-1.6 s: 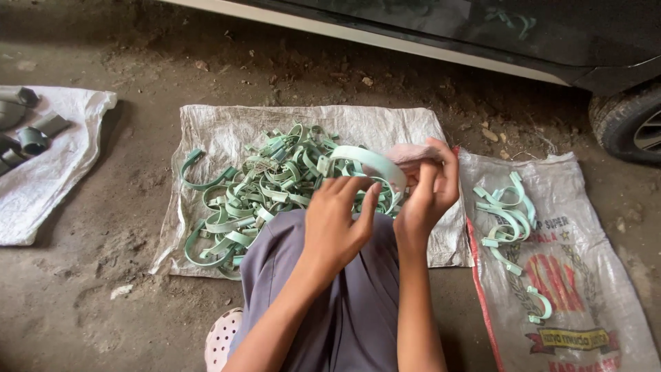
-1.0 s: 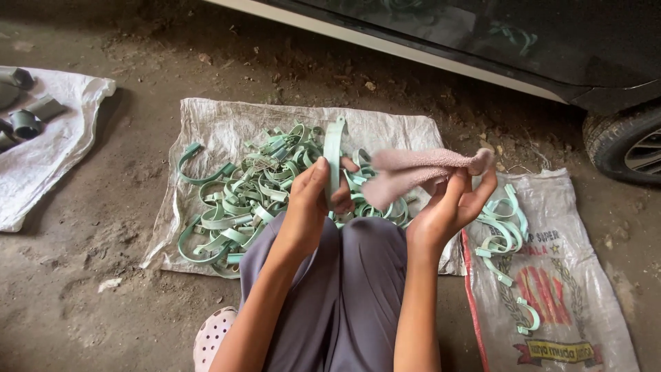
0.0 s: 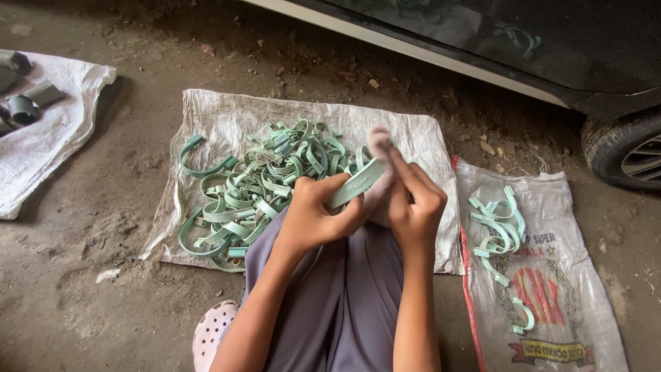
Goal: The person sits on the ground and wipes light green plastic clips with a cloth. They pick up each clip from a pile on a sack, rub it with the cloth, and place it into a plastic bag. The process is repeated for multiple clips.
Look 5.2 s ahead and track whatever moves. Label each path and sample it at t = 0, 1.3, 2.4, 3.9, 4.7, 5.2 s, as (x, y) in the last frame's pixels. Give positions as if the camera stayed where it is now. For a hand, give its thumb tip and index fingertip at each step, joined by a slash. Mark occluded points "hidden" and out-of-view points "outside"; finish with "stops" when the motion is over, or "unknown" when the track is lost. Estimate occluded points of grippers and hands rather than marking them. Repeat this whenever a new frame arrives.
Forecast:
light green curved plastic clip: (351, 187) (361, 187) (358, 180) (332, 147) (337, 160) (335, 161)
pink cloth: (380, 176) (381, 208) (377, 218) (401, 135) (406, 160) (403, 158)
left hand: (356, 201)/(340, 212) (359, 206)/(346, 215) (356, 198)/(346, 208) (333, 175)/(310, 186) (345, 185)/(334, 203) (345, 183)/(335, 201)
right hand: (401, 173)/(391, 151) (403, 181)/(393, 152) (401, 185)/(391, 149) (401, 152)/(396, 147) (412, 154)/(407, 150) (405, 160)/(401, 160)

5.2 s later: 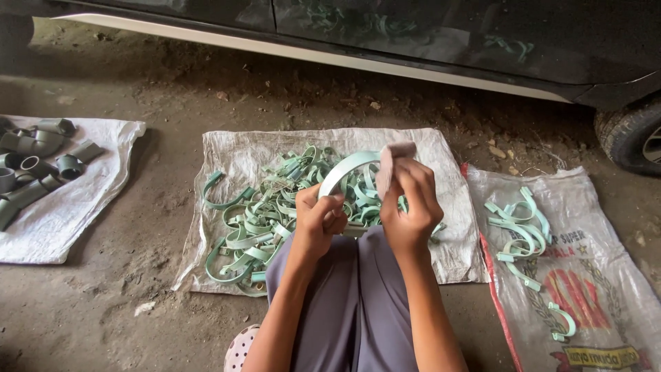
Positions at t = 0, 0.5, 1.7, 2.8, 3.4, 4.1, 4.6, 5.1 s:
light green curved plastic clip: (333, 176) (328, 173) (375, 215) (374, 220) (371, 225) (374, 217) (373, 197) (295, 178)
pink cloth: (391, 165) (390, 178) (415, 179) (412, 209) (415, 204) (439, 191) (394, 206) (409, 201)
left hand: (344, 194)/(337, 212) (336, 195)/(330, 213) (372, 228)/(360, 229) (366, 233)/(355, 239) (366, 237)/(354, 244) (372, 222)/(355, 230) (368, 202)/(366, 216) (304, 205)/(311, 217)
right hand: (394, 167)/(389, 168) (414, 172)/(407, 169) (439, 175)/(446, 166) (437, 182)/(437, 166) (435, 188)/(435, 166) (464, 171)/(494, 162) (407, 199)/(407, 191) (442, 179)/(440, 171)

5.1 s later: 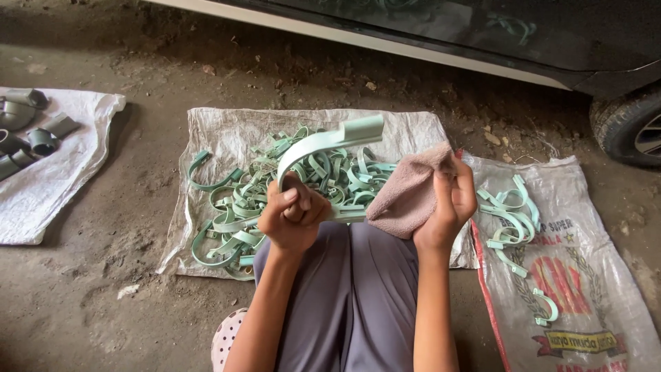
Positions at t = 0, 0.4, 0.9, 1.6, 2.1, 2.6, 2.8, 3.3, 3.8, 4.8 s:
light green curved plastic clip: (287, 165) (276, 167) (275, 161) (281, 165) (284, 168) (278, 162) (289, 159) (301, 164) (299, 165) (296, 177)
pink cloth: (409, 192) (348, 207) (326, 217) (374, 210) (359, 224) (354, 223) (347, 225) (355, 224) (354, 230) (399, 231)
left hand: (297, 194)/(304, 208) (277, 178)/(300, 185) (268, 164)/(299, 169) (283, 159)/(296, 168) (277, 168)/(305, 181) (273, 170)/(292, 204) (284, 170)/(301, 207) (295, 173)/(306, 212) (284, 170)/(297, 208) (289, 167)/(296, 196)
right hand: (445, 169)/(443, 161) (355, 210)/(340, 202) (335, 212)/(318, 212) (404, 188)/(396, 189) (344, 211)/(344, 210) (323, 214)/(323, 218) (320, 213)/(319, 219) (336, 207)/(334, 219) (330, 212)/(330, 231) (411, 189)/(413, 187)

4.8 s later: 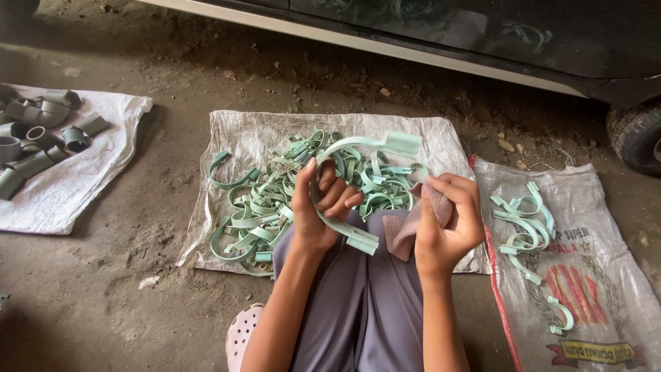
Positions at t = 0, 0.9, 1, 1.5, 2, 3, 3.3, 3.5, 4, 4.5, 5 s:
light green curved plastic clip: (317, 170) (300, 174) (305, 175) (331, 183) (349, 180) (315, 173) (327, 173) (334, 180) (337, 183) (345, 163) (351, 173)
pink cloth: (415, 222) (379, 249) (370, 249) (361, 243) (354, 229) (385, 260) (377, 266) (368, 268) (371, 266) (378, 250) (380, 251)
left hand: (311, 161)/(317, 189) (289, 162)/(300, 181) (293, 164)/(303, 185) (325, 162)/(339, 189) (340, 168)/(356, 187) (306, 157)/(319, 175) (316, 152)/(348, 164) (323, 158)/(345, 175) (323, 162)/(349, 179) (335, 161)/(357, 175) (345, 160)/(367, 180)
right hand: (427, 182)/(429, 180) (359, 243)/(369, 239) (348, 251)/(354, 249) (341, 237)/(343, 239) (343, 243)/(346, 243) (370, 240)/(369, 230) (365, 225)/(360, 225) (353, 247)/(352, 246) (362, 233)/(359, 225) (387, 195)/(394, 191) (392, 194)/(401, 191)

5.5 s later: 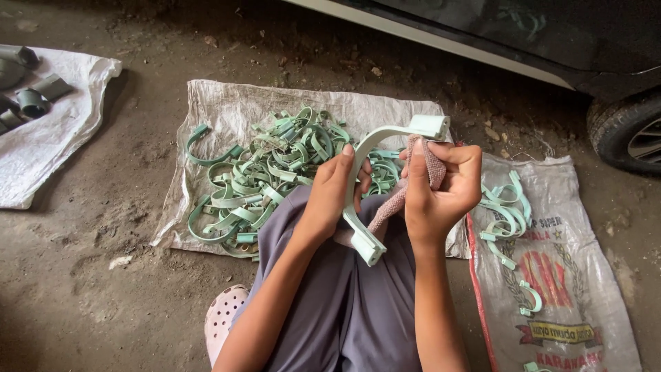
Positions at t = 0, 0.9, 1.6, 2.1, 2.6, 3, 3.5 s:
light green curved plastic clip: (354, 167) (356, 159) (355, 157) (342, 151) (343, 151) (345, 150) (329, 162)
pink cloth: (405, 188) (392, 165) (397, 178) (412, 166) (391, 173) (405, 170) (361, 219)
left hand: (350, 146)/(372, 172) (343, 154)/(368, 177) (344, 153)/(365, 176) (330, 152)/(351, 170) (330, 148)/(352, 167) (334, 151)/(354, 167) (317, 140)/(336, 173)
right hand: (421, 142)/(428, 154) (383, 130)/(396, 122) (408, 131)/(412, 129) (476, 118)/(481, 121) (419, 138)/(423, 136) (445, 145)/(451, 147) (354, 210)/(341, 214)

